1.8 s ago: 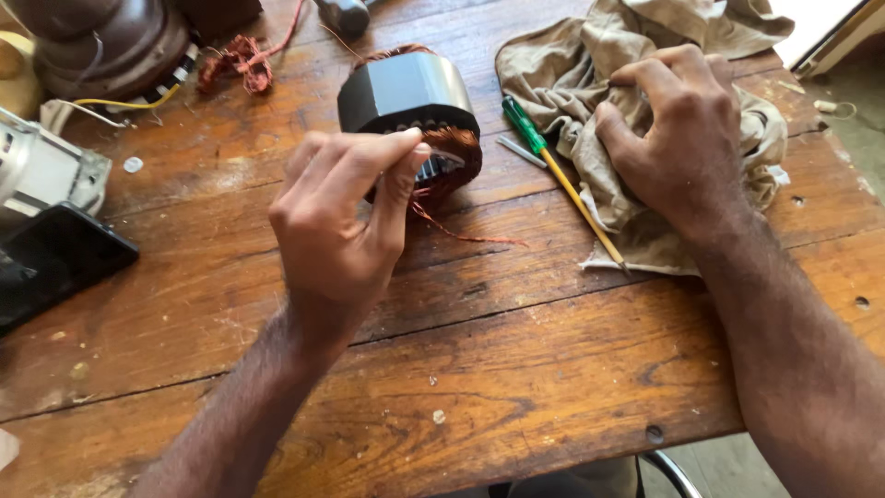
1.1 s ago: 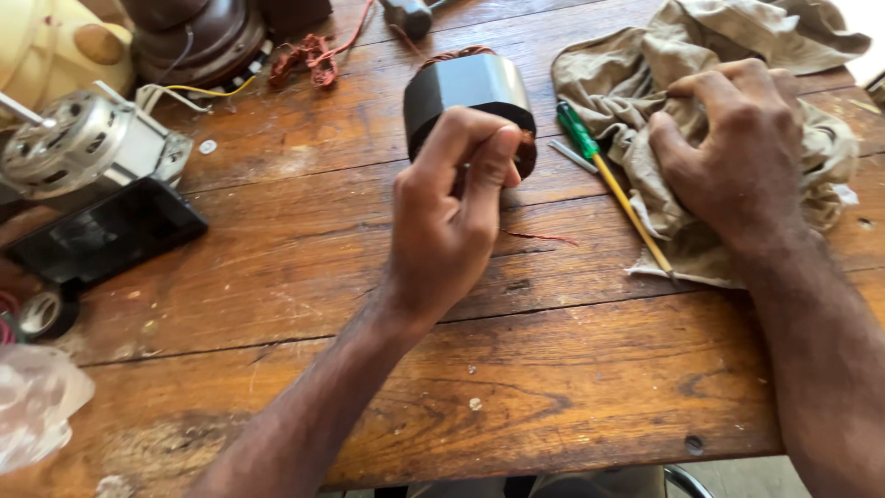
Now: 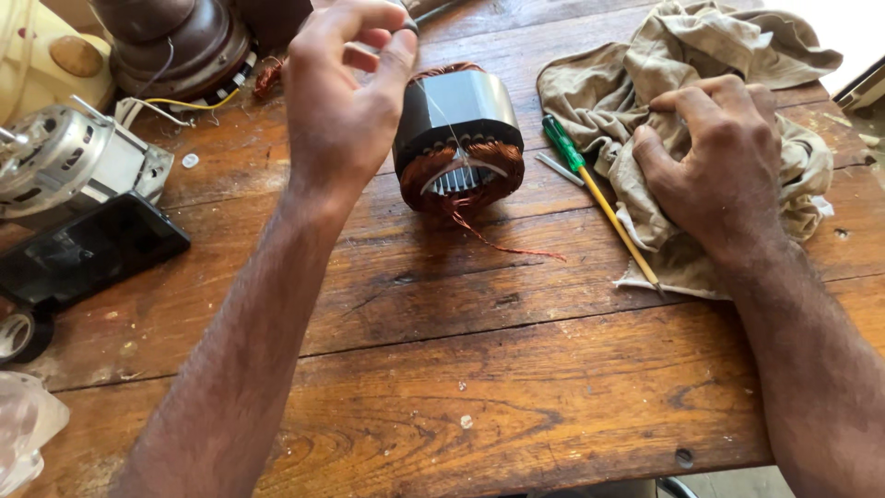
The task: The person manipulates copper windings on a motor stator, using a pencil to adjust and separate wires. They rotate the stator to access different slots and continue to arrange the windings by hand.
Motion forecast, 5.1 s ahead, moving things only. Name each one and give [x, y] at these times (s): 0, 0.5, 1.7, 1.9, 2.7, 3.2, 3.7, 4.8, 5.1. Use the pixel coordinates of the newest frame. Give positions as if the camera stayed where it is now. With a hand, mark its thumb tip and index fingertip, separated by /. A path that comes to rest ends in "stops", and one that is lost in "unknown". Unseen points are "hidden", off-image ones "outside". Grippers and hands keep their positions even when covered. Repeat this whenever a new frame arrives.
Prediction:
motor stator with copper windings: [458, 136] [458, 136] [443, 138] [445, 138] [437, 142] [446, 142] stops
left hand: [409, 27]/[409, 17] [473, 198]/[449, 162] [414, 208]/[424, 199] [451, 209]/[458, 209] [461, 199]/[469, 201] [466, 198]/[463, 216] [464, 202]/[467, 217] [460, 202]/[462, 219] [464, 199]/[459, 221]
right hand: [649, 137]/[667, 114] [649, 133]/[670, 114] [669, 141]/[672, 118] [508, 278]/[532, 247] [484, 212]/[489, 202] [473, 229]/[496, 192] [481, 231]/[485, 237] [500, 225]/[494, 196] [534, 241]/[536, 229]

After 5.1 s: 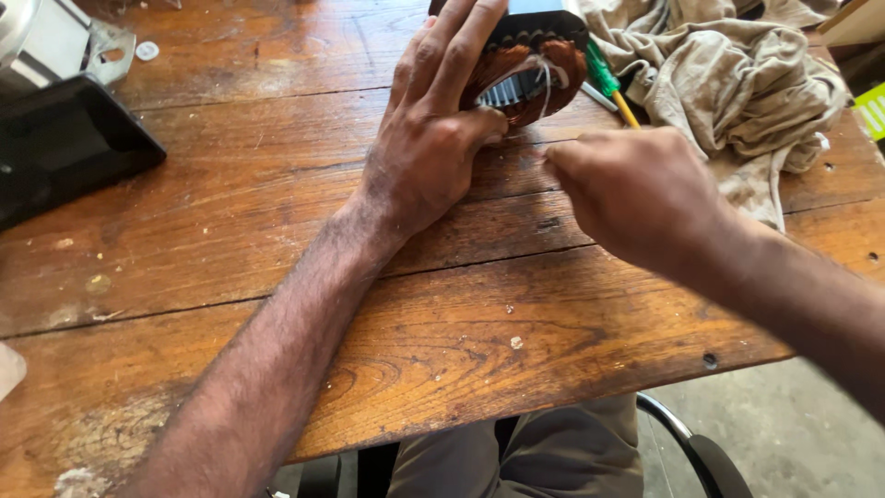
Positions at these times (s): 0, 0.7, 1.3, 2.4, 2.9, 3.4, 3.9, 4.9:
right hand: [570, 166]/[568, 154] [582, 165]/[582, 143] [599, 206]/[618, 168] [596, 176]/[619, 169] [675, 156]/[658, 179] [616, 183]/[616, 167] [616, 193]/[615, 195] [617, 198]/[623, 180]

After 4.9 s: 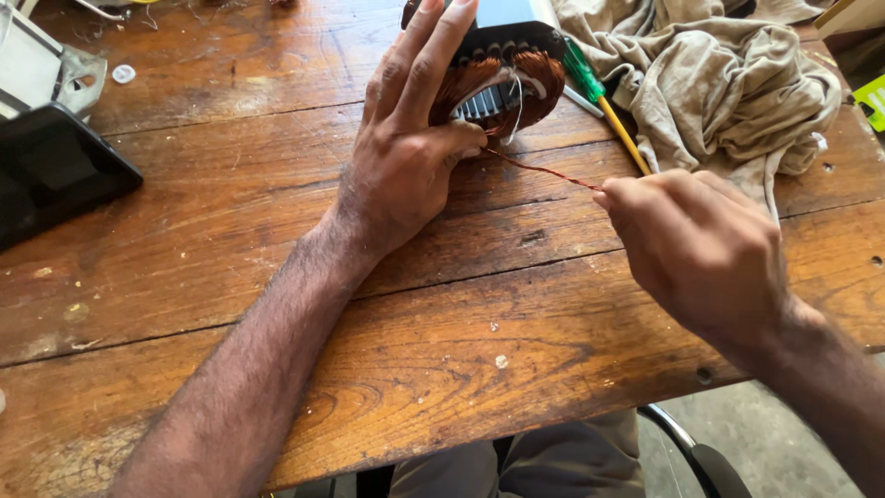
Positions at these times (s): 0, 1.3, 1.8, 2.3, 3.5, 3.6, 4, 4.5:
left hand: [479, 139]/[471, 154] [467, 144]/[471, 133] [497, 143]/[487, 129] [494, 147]/[479, 136] [495, 150]/[488, 129] [492, 143]/[487, 124] [503, 142]/[476, 119] [501, 142]/[478, 115]
right hand: [603, 209]/[609, 191] [613, 44]/[611, 50] outside/[633, 22] [615, 28]/[603, 66] [531, 137]/[537, 126] [525, 157]/[530, 135] [525, 159]/[528, 139] [518, 161]/[529, 142]

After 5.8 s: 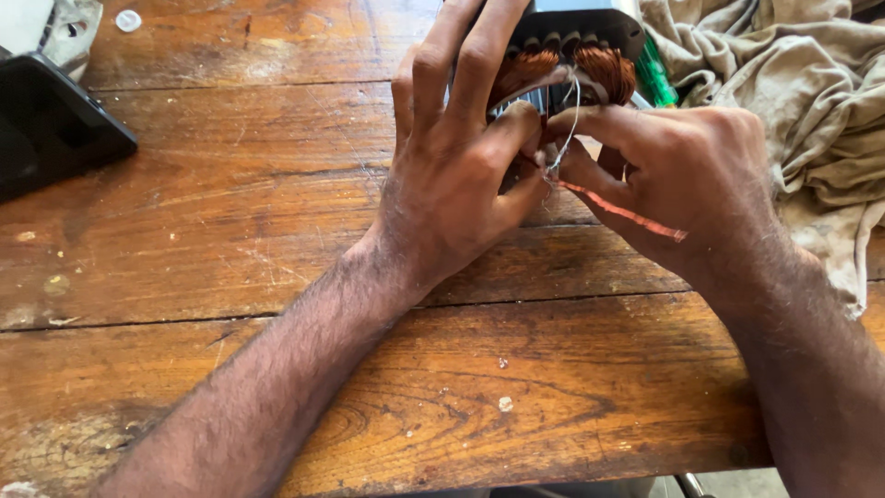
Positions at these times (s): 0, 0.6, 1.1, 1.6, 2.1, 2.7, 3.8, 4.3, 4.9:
left hand: [532, 166]/[519, 135] [518, 169]/[525, 155] [511, 143]/[513, 149] [519, 141]/[507, 153] [520, 136]/[533, 107] [526, 138]/[514, 154] [548, 144]/[529, 163] [557, 159]/[529, 160] [536, 159]/[521, 179]
right hand: [556, 157]/[572, 135] [550, 143]/[567, 122] [545, 189]/[558, 161] [599, 223]/[614, 222] [637, 202]/[648, 203] [609, 261]/[601, 262] [661, 216]/[638, 233] [625, 224]/[631, 215] [714, 179]/[733, 181]

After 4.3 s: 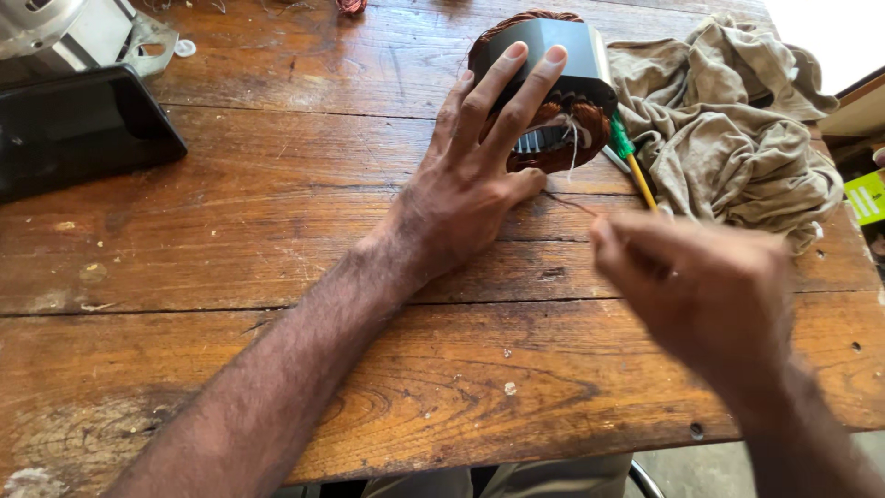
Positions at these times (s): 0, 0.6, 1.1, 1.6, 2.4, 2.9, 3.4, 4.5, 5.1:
left hand: [548, 188]/[525, 189] [533, 187]/[519, 203] [541, 184]/[519, 202] [534, 181]/[526, 195] [533, 176]/[518, 191] [531, 180]/[527, 185] [533, 176]/[512, 197] [524, 176]/[508, 193] [522, 196]/[522, 167]
right hand: [605, 237]/[608, 233] [669, 204]/[681, 208] [582, 233]/[565, 211] [589, 219]/[567, 226] [598, 227]/[585, 241] [597, 252]/[608, 229] [624, 227]/[612, 247] [593, 262]/[631, 233] [710, 81]/[703, 132]

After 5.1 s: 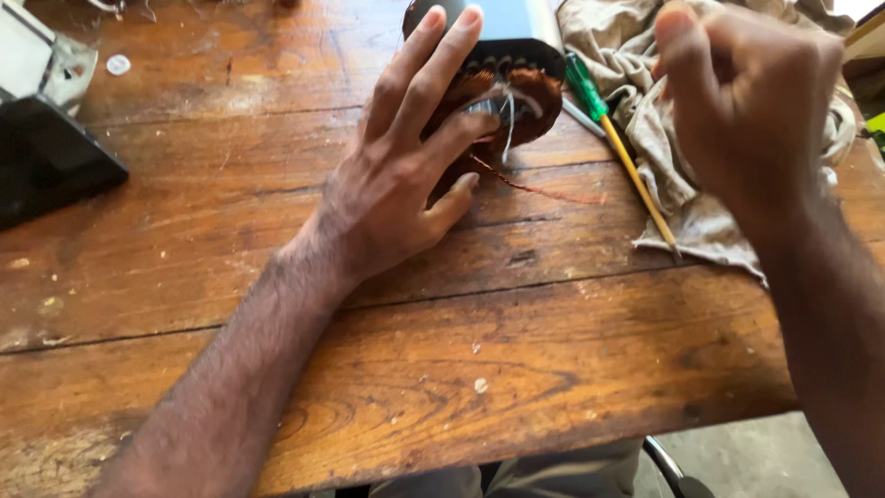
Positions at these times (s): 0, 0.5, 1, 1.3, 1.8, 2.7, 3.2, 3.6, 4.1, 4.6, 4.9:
left hand: [484, 177]/[478, 146] [480, 149]/[475, 151] [499, 139]/[476, 137] [500, 143]/[477, 135] [492, 147]/[477, 148] [471, 145]/[469, 141] [469, 150]/[473, 140] [486, 143]/[476, 136] [490, 136]/[463, 123] [491, 171]/[470, 163] [498, 176]/[478, 176]
right hand: [679, 19]/[683, 79] [634, 39]/[646, 59] [638, 49]/[648, 66] [640, 49]/[651, 66] [647, 50]/[662, 21] [645, 54]/[659, 22] [644, 57]/[658, 25] [644, 57]/[658, 24] [644, 58]/[660, 24] [663, 60]/[660, 33] [586, 119]/[583, 98]

